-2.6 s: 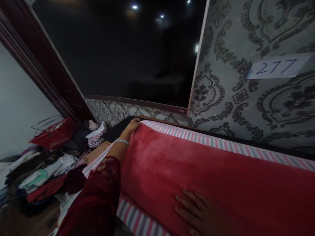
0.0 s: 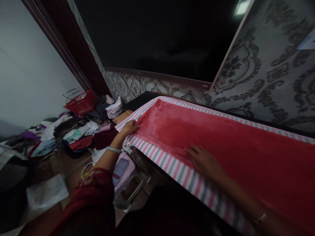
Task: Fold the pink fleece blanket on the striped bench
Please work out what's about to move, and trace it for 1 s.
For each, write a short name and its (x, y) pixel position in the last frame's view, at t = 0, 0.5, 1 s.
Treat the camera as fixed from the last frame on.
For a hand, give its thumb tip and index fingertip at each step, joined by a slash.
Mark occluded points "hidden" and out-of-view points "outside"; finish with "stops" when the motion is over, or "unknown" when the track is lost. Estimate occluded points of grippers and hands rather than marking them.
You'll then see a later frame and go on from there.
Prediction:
pink fleece blanket: (256, 164) (263, 169) (256, 164)
right hand: (192, 156)/(183, 149) (195, 166)/(188, 157) (207, 166)/(195, 156)

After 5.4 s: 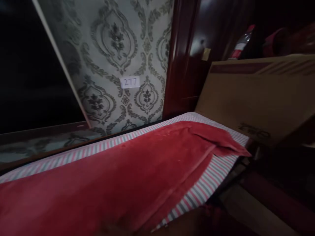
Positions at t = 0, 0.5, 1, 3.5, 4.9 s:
pink fleece blanket: (106, 184) (106, 184) (137, 166) (148, 148) (179, 144)

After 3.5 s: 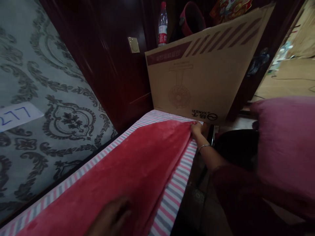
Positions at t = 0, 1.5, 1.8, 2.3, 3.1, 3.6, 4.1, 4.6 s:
pink fleece blanket: (91, 200) (130, 172) (139, 167) (150, 157) (155, 159) (142, 144) (137, 152) (123, 167)
left hand: (129, 199)/(132, 199) (161, 141)/(163, 129) (155, 129)/(155, 126) (147, 111)/(149, 107) (151, 116)/(150, 118) (184, 126)/(182, 122) (189, 129)/(190, 128) (175, 134)/(179, 132)

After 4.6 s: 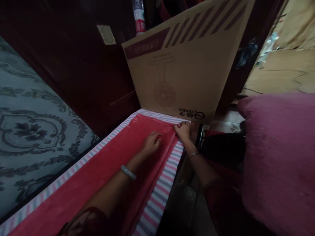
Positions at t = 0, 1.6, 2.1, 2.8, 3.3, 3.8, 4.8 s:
pink fleece blanket: (84, 193) outside stops
left hand: (159, 139)/(163, 136) outside outside outside outside unknown

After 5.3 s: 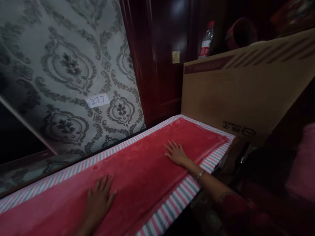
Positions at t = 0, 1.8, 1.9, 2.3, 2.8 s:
left hand: (113, 189)/(111, 176) (158, 146)/(157, 140) (159, 145)/(157, 139) stops
right hand: (164, 153)/(163, 144) (187, 118)/(188, 122) (189, 121)/(191, 123) (192, 122)/(196, 125) (199, 126)/(202, 124)

